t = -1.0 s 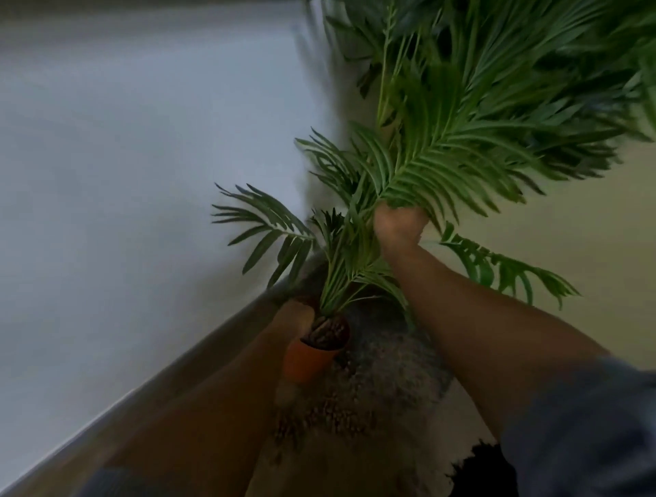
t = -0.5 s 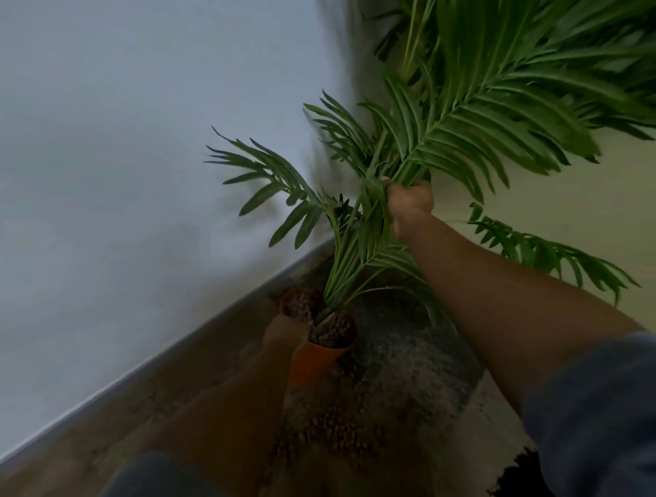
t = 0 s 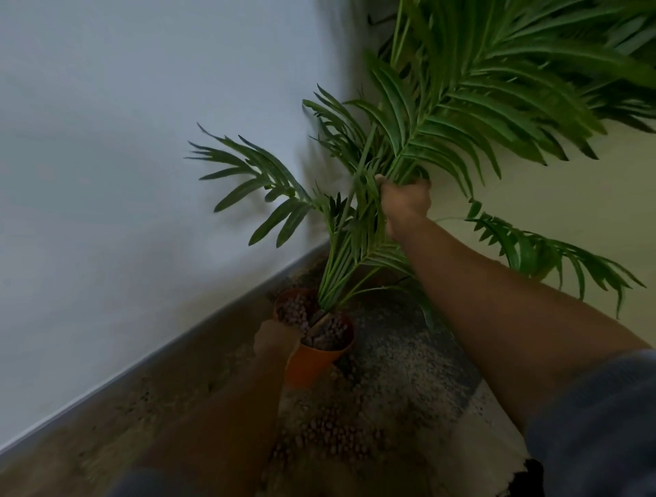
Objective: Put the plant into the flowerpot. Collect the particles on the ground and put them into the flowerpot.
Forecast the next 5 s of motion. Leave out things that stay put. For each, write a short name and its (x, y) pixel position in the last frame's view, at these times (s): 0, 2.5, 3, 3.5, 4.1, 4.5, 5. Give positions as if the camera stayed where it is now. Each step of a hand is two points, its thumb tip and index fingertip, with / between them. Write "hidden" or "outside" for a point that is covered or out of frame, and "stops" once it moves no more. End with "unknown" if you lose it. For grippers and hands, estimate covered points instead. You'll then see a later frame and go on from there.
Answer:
green artificial palm plant: (390, 174) (294, 202) (289, 278) stops
right hand: (377, 175)/(401, 181) (171, 313)/(208, 294) (106, 411)/(115, 407) (191, 421)/(198, 421) (231, 426)/(233, 389) (231, 418)/(226, 396) (233, 427)/(240, 420)

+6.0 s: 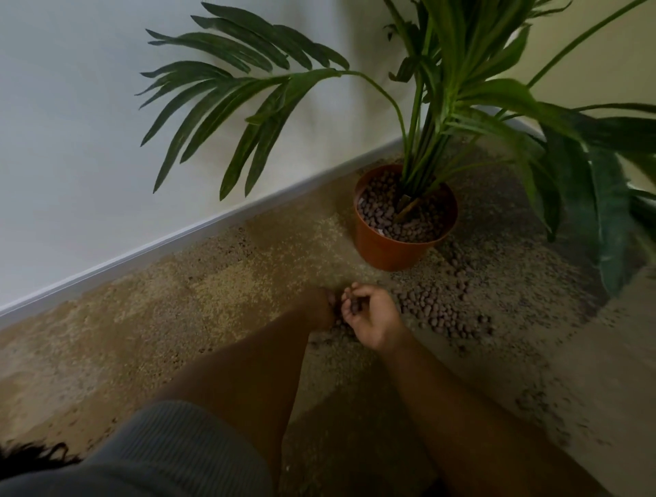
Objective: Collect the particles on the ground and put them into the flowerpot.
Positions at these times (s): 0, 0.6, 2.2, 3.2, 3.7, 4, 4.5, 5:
handful of brown clay pebbles: (351, 304) (355, 287) hidden hidden hidden hidden hidden hidden
handful of brown clay pebbles: hidden hidden (345, 322) (345, 322) (343, 319) (343, 319) (349, 318) (370, 314)
left hand: (332, 308)/(330, 312) (345, 264)/(337, 272) (331, 270)/(327, 267) (329, 282)/(330, 274) (346, 313)/(340, 306) (347, 328)/(346, 307) (339, 318)/(341, 311) (332, 304)/(337, 300)
right hand: (350, 294)/(351, 288) (371, 276)/(364, 271) (359, 283)/(357, 272) (355, 297)/(353, 285) (346, 320)/(355, 312) (347, 320)/(350, 310) (356, 309)/(355, 306) (381, 298)/(369, 299)

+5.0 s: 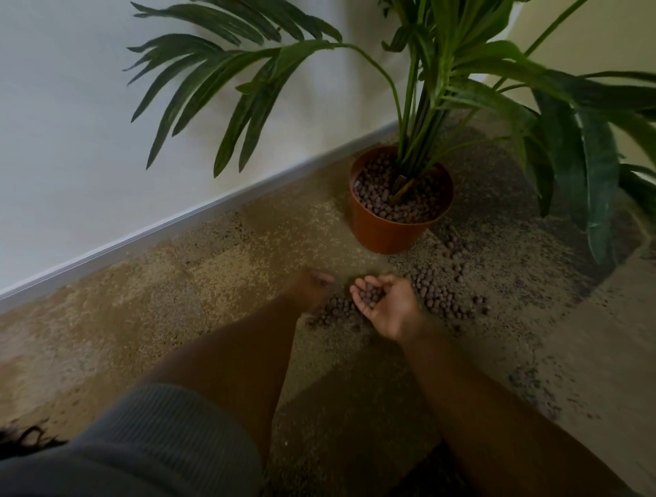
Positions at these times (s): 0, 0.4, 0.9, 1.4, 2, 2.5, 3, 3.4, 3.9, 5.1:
handful of brown clay pebbles: (366, 295) (359, 241) (387, 194) hidden hidden hidden hidden hidden hidden hidden
handful of brown clay pebbles: hidden hidden hidden (340, 313) (329, 314) (327, 314) (347, 302) (354, 303) (344, 282) (382, 195)
left hand: (329, 287)/(334, 283) (327, 219)/(344, 214) (348, 169)/(375, 183) (320, 226)/(332, 229) (308, 332)/(312, 294) (319, 326)/(324, 307) (318, 308)/(319, 307) (318, 295)/(323, 298) (314, 263)/(309, 268) (349, 173)/(385, 175)
right hand: (377, 280)/(365, 280) (377, 230)/(364, 224) (416, 184)/(399, 178) (358, 245)/(352, 241) (334, 326)/(335, 292) (330, 315)/(327, 300) (350, 295)/(344, 290) (348, 288)/(345, 288) (361, 265)/(343, 261) (422, 184)/(398, 179)

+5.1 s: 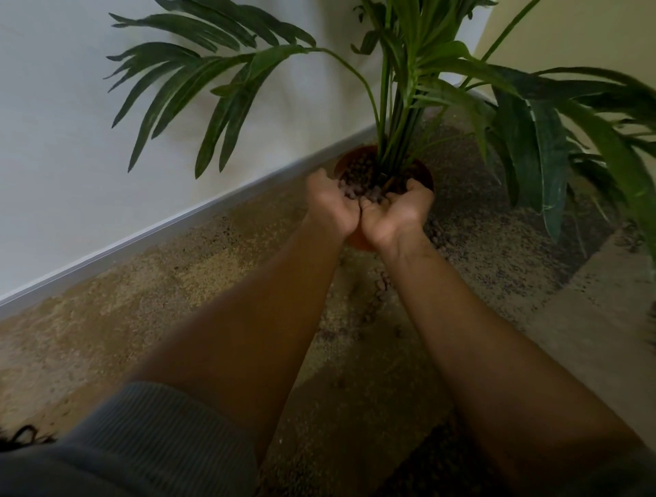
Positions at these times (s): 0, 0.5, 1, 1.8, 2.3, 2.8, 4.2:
handful of brown clay pebbles: hidden hidden hidden (337, 288) (333, 304) (337, 319) (360, 209)
left hand: (330, 172)/(365, 173) (295, 186)/(312, 172) (318, 274)/(317, 276) (332, 310)/(333, 307) (327, 336)/(328, 316) (319, 329)/(320, 320) (325, 195)/(348, 186)
right hand: (402, 179)/(379, 177) (374, 191)/(362, 187) (332, 285)/(335, 255) (336, 287)/(340, 272) (340, 298)/(342, 295) (336, 337)/(330, 315) (389, 202)/(370, 197)

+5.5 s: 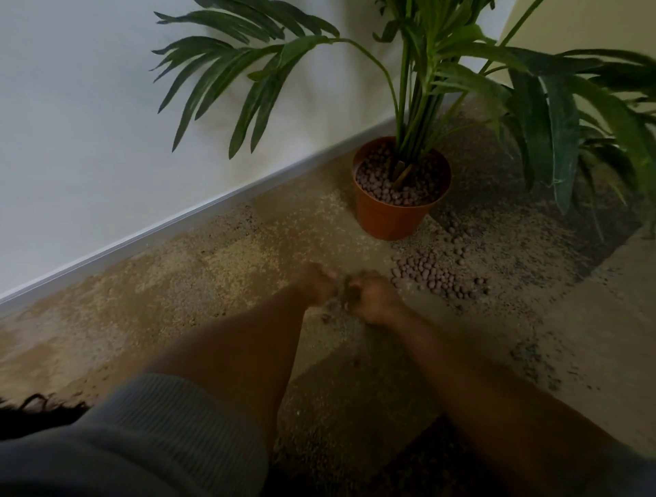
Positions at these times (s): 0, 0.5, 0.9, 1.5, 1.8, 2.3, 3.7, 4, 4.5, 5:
handful of brown clay pebbles: (346, 292) (350, 306) (355, 313) (337, 304) (363, 325) (362, 334) (379, 173) hidden hidden hidden
left hand: (335, 290)/(335, 286) (323, 328)/(330, 307) (327, 325)/(325, 322) (341, 295)/(348, 298) (356, 359)/(353, 350) (357, 363)/(357, 356) (348, 155)/(364, 159) (341, 168)/(360, 167) (351, 229)/(357, 223) (395, 276)/(397, 246)
right hand: (348, 305)/(346, 295) (358, 314)/(357, 313) (367, 325)/(364, 326) (369, 324)/(365, 320) (375, 333)/(366, 328) (365, 345)/(363, 338) (401, 164)/(393, 161) (403, 179)/(393, 175) (402, 251)/(395, 253) (406, 275)/(412, 249)

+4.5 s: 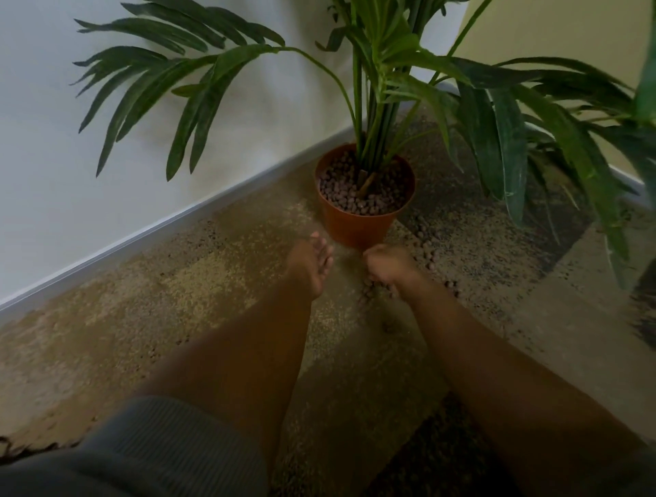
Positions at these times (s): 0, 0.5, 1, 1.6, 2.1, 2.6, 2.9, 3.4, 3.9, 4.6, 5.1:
handful of brown clay pebbles: hidden (377, 274) (379, 281) (366, 290) (351, 299) (348, 303) (347, 305) (344, 291) (337, 271) (373, 194) hidden
left hand: (317, 241)/(324, 235) (365, 286)/(366, 255) (377, 297)/(372, 269) (365, 295)/(361, 286) (345, 298)/(346, 294) (341, 300)/(338, 300) (342, 307)/(340, 307) (334, 283)/(344, 279) (321, 265)/(330, 250) (335, 176)/(355, 171) (335, 183)/(355, 179)
right hand: (370, 260)/(363, 263) (377, 284)/(382, 256) (377, 284)/(377, 267) (365, 293)/(361, 278) (350, 318)/(348, 289) (353, 310)/(346, 290) (349, 310)/(341, 295) (359, 279)/(360, 275) (366, 262)/(364, 267) (403, 192)/(384, 179) (406, 196)/(390, 190)

